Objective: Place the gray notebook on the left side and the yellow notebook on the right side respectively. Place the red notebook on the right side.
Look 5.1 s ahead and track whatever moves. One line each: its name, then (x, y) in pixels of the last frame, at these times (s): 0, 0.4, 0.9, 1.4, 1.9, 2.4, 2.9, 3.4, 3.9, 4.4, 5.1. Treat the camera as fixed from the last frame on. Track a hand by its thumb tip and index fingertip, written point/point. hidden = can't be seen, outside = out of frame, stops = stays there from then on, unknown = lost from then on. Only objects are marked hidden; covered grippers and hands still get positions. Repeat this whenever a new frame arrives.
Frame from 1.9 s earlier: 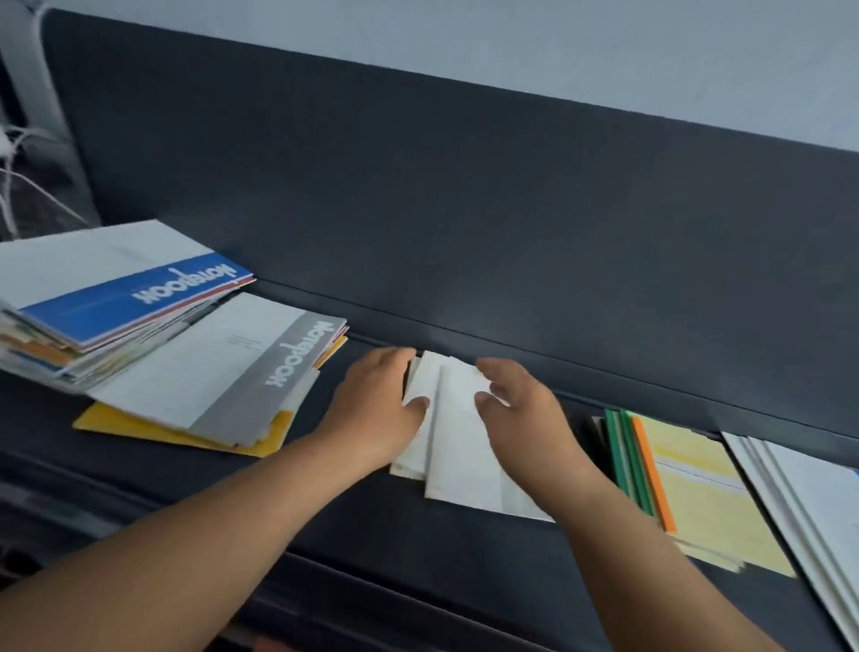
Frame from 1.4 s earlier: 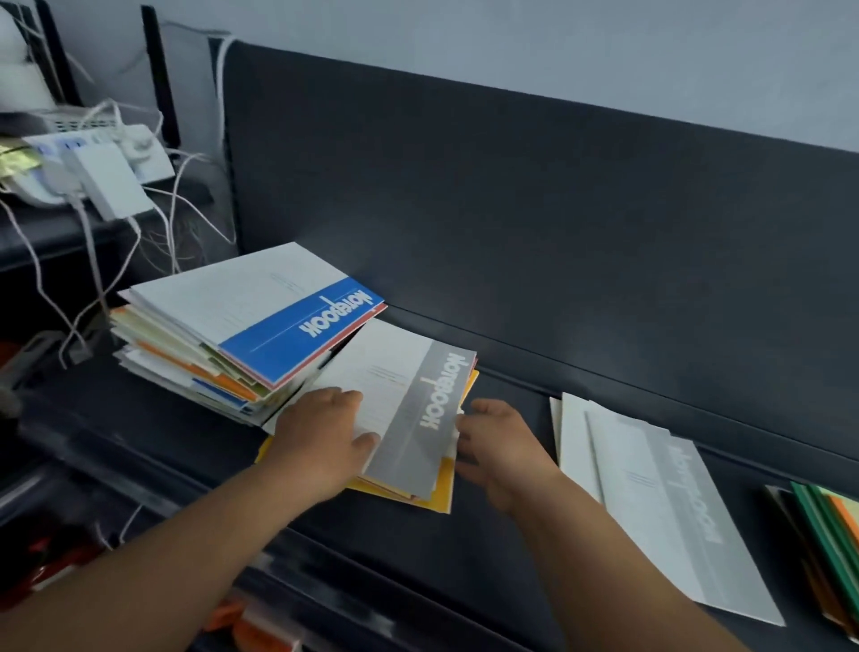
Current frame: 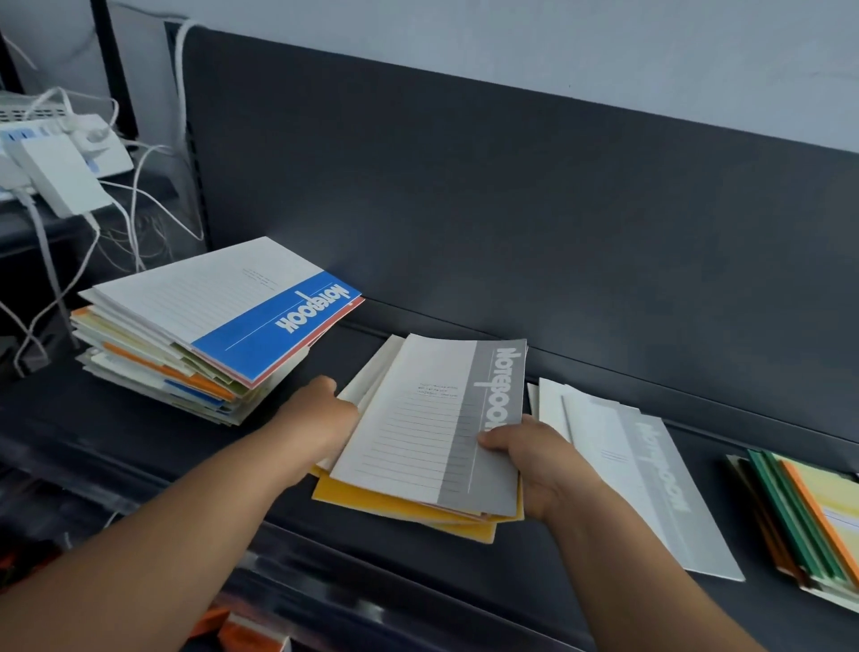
large gray-striped notebook: (436, 421) (430, 416) (548, 376) (844, 478) outside outside outside outside outside stops
small yellow-striped notebook: hidden hidden hidden hidden hidden hidden hidden outside outside outside (639, 488)
red-striped notebook: hidden hidden hidden hidden hidden hidden hidden outside outside (683, 394) (458, 363)
yellow-striped notebook: (403, 511) (406, 510) (513, 490) (800, 607) outside outside outside outside outside outside outside
left hand: (349, 404)/(335, 375) (347, 412)/(338, 417) (459, 351)/(447, 355) (659, 434)/(651, 418) (815, 522)/(824, 471) outside outside outside outside (823, 529)/outside (445, 432)/(464, 388)
right hand: (477, 443)/(479, 425) (476, 436)/(476, 417) (578, 417)/(570, 384) (802, 509)/(776, 463) outside outside outside outside outside outside (692, 498)/(683, 485)

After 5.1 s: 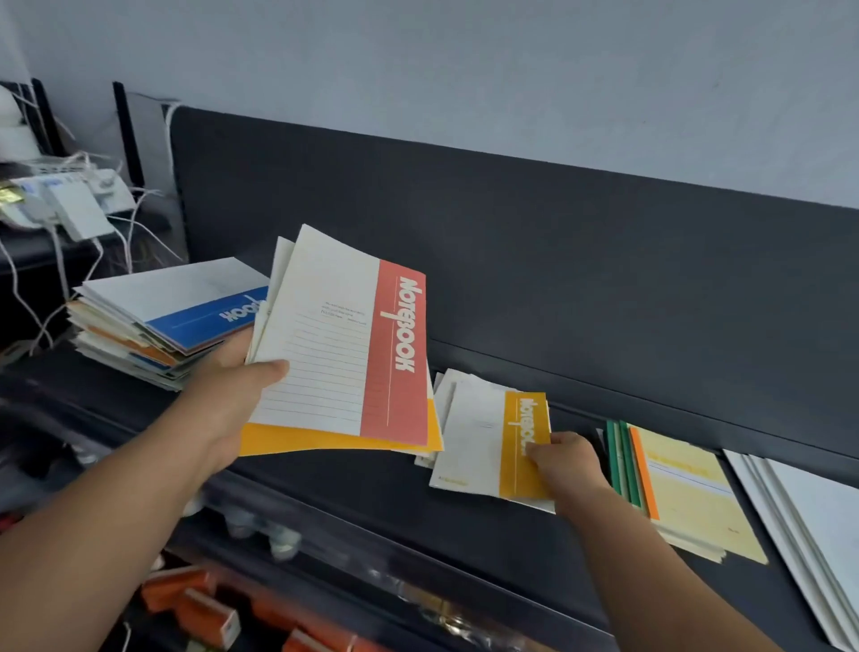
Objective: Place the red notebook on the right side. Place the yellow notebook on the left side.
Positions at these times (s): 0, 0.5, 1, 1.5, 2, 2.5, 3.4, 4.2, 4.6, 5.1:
small yellow-striped notebook: (491, 441) (502, 458) (502, 458) (502, 458) (502, 458) (502, 458) (502, 458) hidden hidden hidden
red-striped notebook: (346, 339) (477, 367) (707, 448) outside outside outside stops
small gray-striped notebook: hidden hidden hidden (828, 488) (834, 547) (812, 509) (533, 395) hidden hidden (562, 461)
red-striped notebook: hidden hidden (748, 323) (849, 422) (775, 450) (728, 425) (393, 317) (508, 409) (593, 417) outside
small yellow-striped notebook: hidden hidden hidden hidden hidden hidden hidden (452, 307) (549, 298) (766, 333)
yellow-striped notebook: (329, 441) (443, 466) (637, 514) (796, 555) (758, 558) (712, 532) (401, 423) (424, 482) (493, 419) (726, 448)
left hand: (289, 364)/(296, 329) (427, 385)/(439, 355) (676, 429)/(684, 405) (791, 462)/(825, 430) (726, 466)/(737, 433) (667, 437)/(690, 411) (338, 359)/(335, 323) (436, 398)/(440, 368) (487, 386)/(512, 359) (657, 393)/(696, 372)
right hand: (531, 447)/(535, 442) (548, 387)/(541, 408) (815, 504)/(817, 491) outside outside (828, 550)/(798, 513) (558, 449)/(536, 392) (536, 431)/(543, 421) (628, 446)/(632, 426) outside

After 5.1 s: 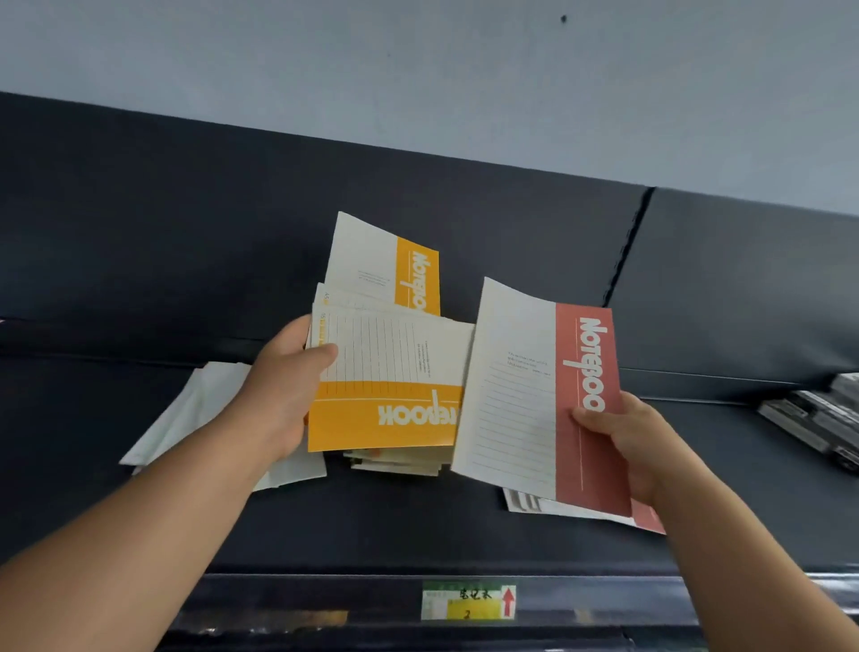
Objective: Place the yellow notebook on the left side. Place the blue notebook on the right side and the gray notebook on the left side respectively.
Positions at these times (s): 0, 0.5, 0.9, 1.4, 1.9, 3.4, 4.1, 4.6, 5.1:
red-striped notebook: (544, 397) (599, 460) (583, 457) stops
small yellow-striped notebook: (383, 272) (508, 288) (497, 293) (240, 338) (156, 415) (159, 457) (159, 457) (159, 457) hidden
yellow-striped notebook: (389, 379) (469, 392) (459, 402) (394, 349) (350, 369) (327, 347) (207, 389) (213, 425) (211, 425)
yellow-striped notebook: (362, 297) (447, 311) (438, 316) (383, 406) (295, 412) (138, 367) (177, 319) (164, 493) hidden
left hand: (333, 343)/(349, 317) (419, 351)/(437, 325) (407, 355)/(420, 330) (189, 375)/(206, 354) (155, 433)/(148, 442) (34, 346)/(58, 336) (73, 334)/(103, 358) (118, 432)/(112, 437) outside
right hand: (568, 415)/(568, 399) (622, 447)/(649, 438) (526, 378)/(529, 367) (451, 355)/(441, 348) (373, 376)/(375, 371) (358, 336)/(366, 329) (268, 342)/(266, 339) (221, 333)/(235, 293) (27, 368)/(44, 335)

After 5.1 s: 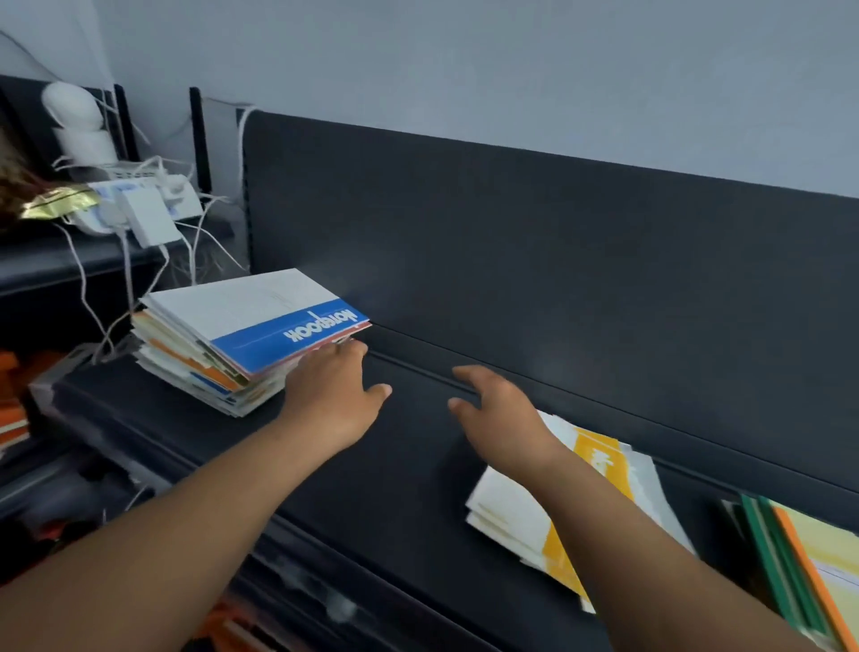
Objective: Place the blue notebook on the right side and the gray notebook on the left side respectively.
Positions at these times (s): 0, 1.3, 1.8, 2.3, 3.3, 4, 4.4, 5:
blue-striped notebook: (255, 316) (235, 307) (230, 308) (231, 308) (455, 377) outside outside outside
bunch of gray-striped notebooks: hidden hidden hidden hidden (460, 301) outside outside outside
left hand: (390, 379)/(361, 338) (239, 298)/(249, 285) (213, 287)/(227, 281) (216, 287)/(230, 286) (437, 399)/(453, 368) outside outside outside
right hand: (451, 396)/(453, 362) (300, 354)/(318, 361) (298, 355)/(314, 354) (312, 359)/(330, 355) (550, 464)/(582, 419) outside outside outside

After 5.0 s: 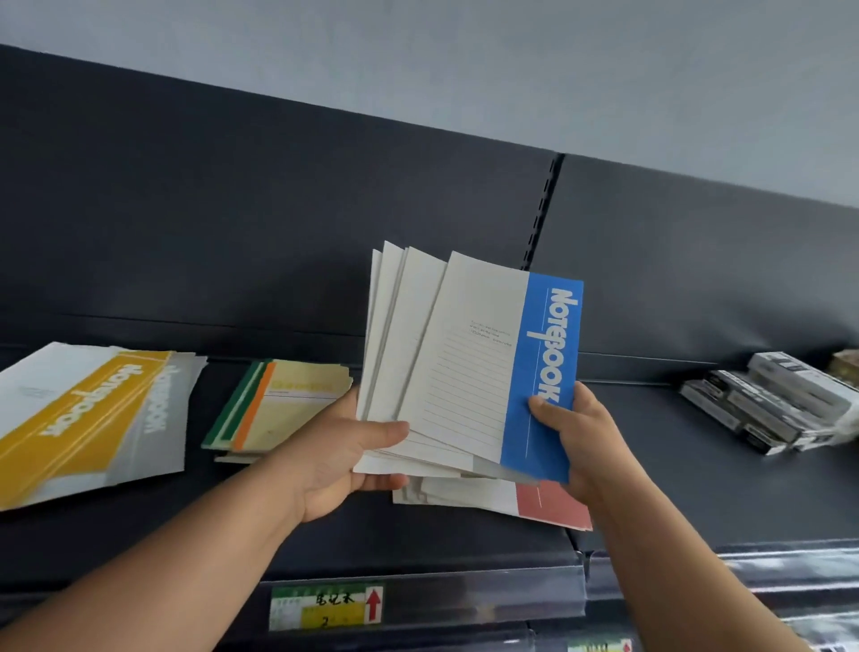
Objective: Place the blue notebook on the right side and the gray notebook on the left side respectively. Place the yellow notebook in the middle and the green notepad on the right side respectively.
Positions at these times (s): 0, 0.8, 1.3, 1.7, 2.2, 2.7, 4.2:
blue-striped notebook: (494, 366) (540, 438) (623, 496) (623, 496) (623, 496) (623, 496) hidden
bunch of gray-striped notebooks: (413, 323) (395, 356) (484, 385) (509, 401) (520, 396) (528, 400) (497, 428)
small yellow-striped notebook: hidden hidden hidden hidden (438, 357) (404, 379) (259, 343)
olive-striped notebook: (385, 302) (329, 301) (424, 317) (437, 339) (435, 324) (413, 292) (50, 306)
olive-striped notebook: hidden (311, 294) (397, 297) (412, 319) (408, 310) (353, 301) outside
left hand: (415, 428)/(418, 389) (363, 421)/(360, 380) (418, 384)/(426, 383) (446, 400)/(446, 392) (449, 408)/(442, 384) (396, 407)/(395, 377) (48, 382)/(41, 339)
right hand: (527, 397)/(533, 384) (590, 447)/(578, 444) (518, 410)/(521, 399) (544, 422)/(537, 413) (556, 419)/(550, 400) (564, 419)/(559, 407) (251, 366)/(265, 351)

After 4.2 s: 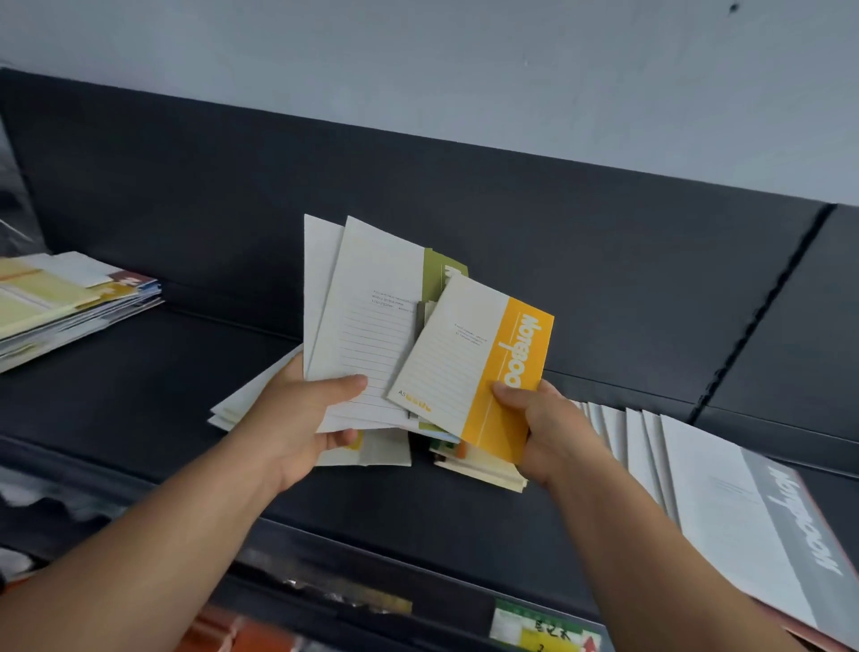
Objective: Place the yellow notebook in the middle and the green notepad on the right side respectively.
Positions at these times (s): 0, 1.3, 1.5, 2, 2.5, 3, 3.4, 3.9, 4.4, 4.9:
small yellow-striped notebook: (472, 366) (376, 384) (355, 404) (352, 449) (352, 449) (352, 449) (352, 449) (352, 449) hidden hidden
pale green Gambit notepad: (421, 317) (180, 328) (190, 331) (338, 363) (481, 416) (468, 385) stops
olive-striped notebook: (376, 323) (143, 303) (153, 307) (286, 322) (365, 344) (403, 349) (364, 349) (399, 353) (393, 352) (354, 326)
olive-striped notebook: (319, 269) outside (12, 271) (165, 262) (256, 268) (292, 261) (247, 268) (247, 330) (259, 406) (259, 406)
light blue Gambit notepad: hidden hidden hidden hidden (386, 440) (413, 451) (374, 442) (389, 442) (390, 438) (418, 426)
left hand: (369, 380)/(365, 346) (128, 350)/(136, 330) (146, 352)/(152, 330) (267, 364)/(267, 339) (329, 374)/(337, 349) (327, 334)/(360, 352) (293, 338)/(311, 337) (264, 355)/(277, 357) (300, 339)/(312, 366) (286, 357)/(299, 350)
right hand: (486, 389)/(496, 377) (370, 374)/(378, 380) (359, 357)/(397, 354) (397, 393)/(391, 399) (517, 438)/(536, 449) (440, 399)/(448, 389) (400, 410)/(406, 386) (428, 408)/(428, 377) (415, 408)/(419, 383) (420, 394)/(421, 390)

